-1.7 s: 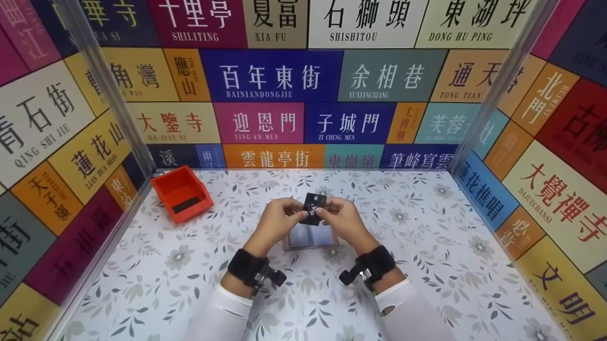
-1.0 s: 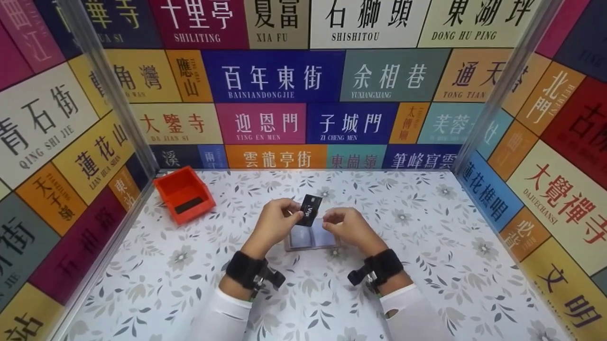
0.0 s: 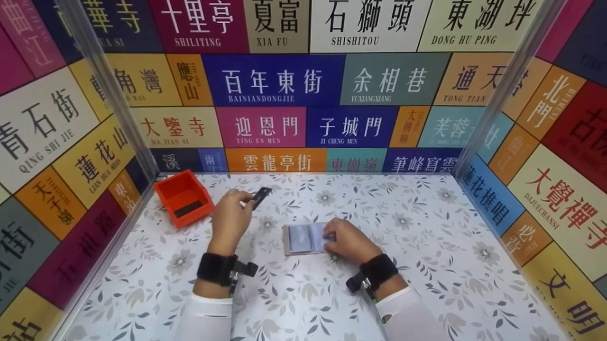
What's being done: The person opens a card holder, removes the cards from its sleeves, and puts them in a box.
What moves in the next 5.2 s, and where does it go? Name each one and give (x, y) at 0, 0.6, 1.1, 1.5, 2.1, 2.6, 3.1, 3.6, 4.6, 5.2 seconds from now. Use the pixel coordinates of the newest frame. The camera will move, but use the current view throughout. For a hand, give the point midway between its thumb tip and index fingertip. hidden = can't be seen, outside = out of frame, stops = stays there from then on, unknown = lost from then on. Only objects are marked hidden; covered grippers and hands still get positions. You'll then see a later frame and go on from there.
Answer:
black VIP card: (260, 197) (195, 193) (201, 203) (197, 204) (188, 207) stops
left hand: (259, 195) (194, 193) (196, 201) (198, 205) (264, 198) (299, 218) (301, 232) (301, 233) stops
right hand: (330, 238) (330, 238) (330, 238) (330, 239) (330, 239) (330, 239) (330, 239) (329, 238) (329, 236) (312, 239)

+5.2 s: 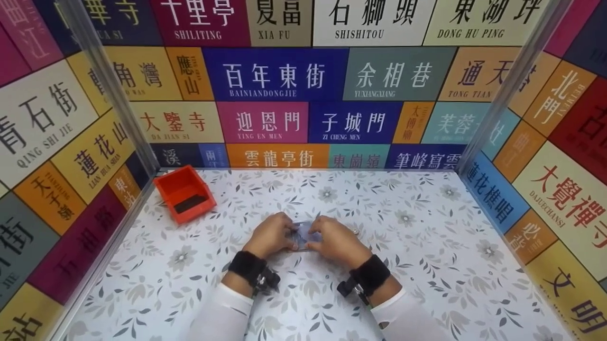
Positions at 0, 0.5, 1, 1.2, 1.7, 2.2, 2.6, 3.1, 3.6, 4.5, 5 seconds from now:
black VIP card: hidden hidden (303, 234) (303, 234) (303, 234) (303, 234) (309, 234) (307, 233) (311, 231) (318, 214) (315, 216)
left hand: (303, 234) (303, 233) (302, 233) (302, 233) (302, 233) (307, 236) (309, 235) (308, 235) (308, 238) (313, 209) (315, 211)
right hand: (314, 236) (317, 236) (332, 222) (338, 221) (330, 229) (329, 229) (325, 223) (320, 227) (321, 227) (328, 215) (324, 217)

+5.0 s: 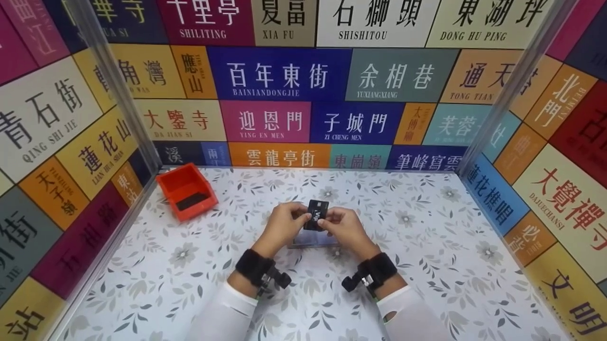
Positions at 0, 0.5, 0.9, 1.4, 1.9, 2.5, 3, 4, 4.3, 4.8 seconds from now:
black VIP card: (316, 215) (294, 202) (248, 185) (205, 182) (201, 192) hidden hidden (191, 200) stops
left hand: (316, 209) (296, 196) (252, 182) (203, 181) (195, 186) (203, 195) (210, 193) (299, 205) (305, 218) (303, 226)
right hand: (325, 216) (331, 220) (331, 228) (331, 228) (331, 228) (331, 229) (331, 230) stops

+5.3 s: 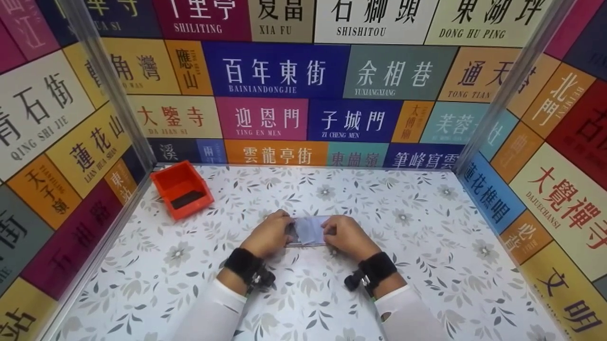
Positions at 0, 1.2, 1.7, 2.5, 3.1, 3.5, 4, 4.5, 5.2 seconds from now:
black VIP card: hidden hidden (299, 230) (299, 230) (303, 229) (303, 228) (304, 229) (308, 227) (310, 224)
right hand: (331, 233) (314, 231) (331, 218) (327, 227) (322, 219) stops

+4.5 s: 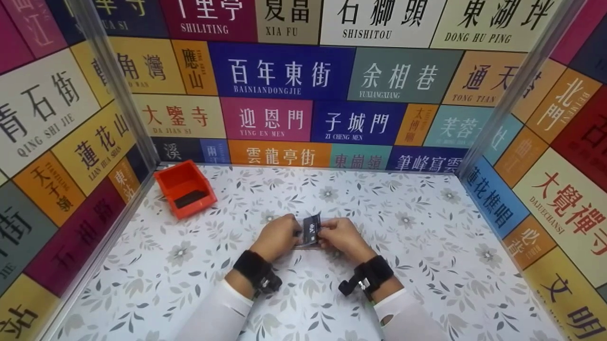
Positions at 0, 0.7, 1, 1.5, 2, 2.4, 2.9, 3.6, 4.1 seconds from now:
black VIP card: (311, 228) (313, 225) (322, 216) (315, 214) (311, 213) (294, 199) (248, 180) (197, 187) (202, 196)
left hand: (307, 234) (306, 235) (306, 233) (314, 210) (312, 208) (295, 194) (249, 178) (194, 186) (199, 192)

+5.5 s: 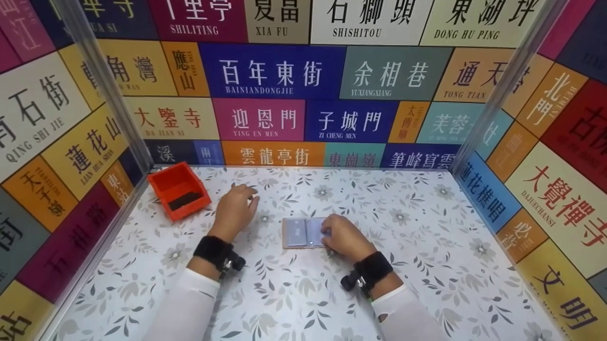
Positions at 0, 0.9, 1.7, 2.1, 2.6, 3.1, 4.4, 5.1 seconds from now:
left hand: (264, 192) (297, 226) (299, 226) (301, 231) stops
right hand: (327, 232) (327, 233) (327, 232) (327, 232) (325, 226) (313, 230) (321, 232) (322, 231)

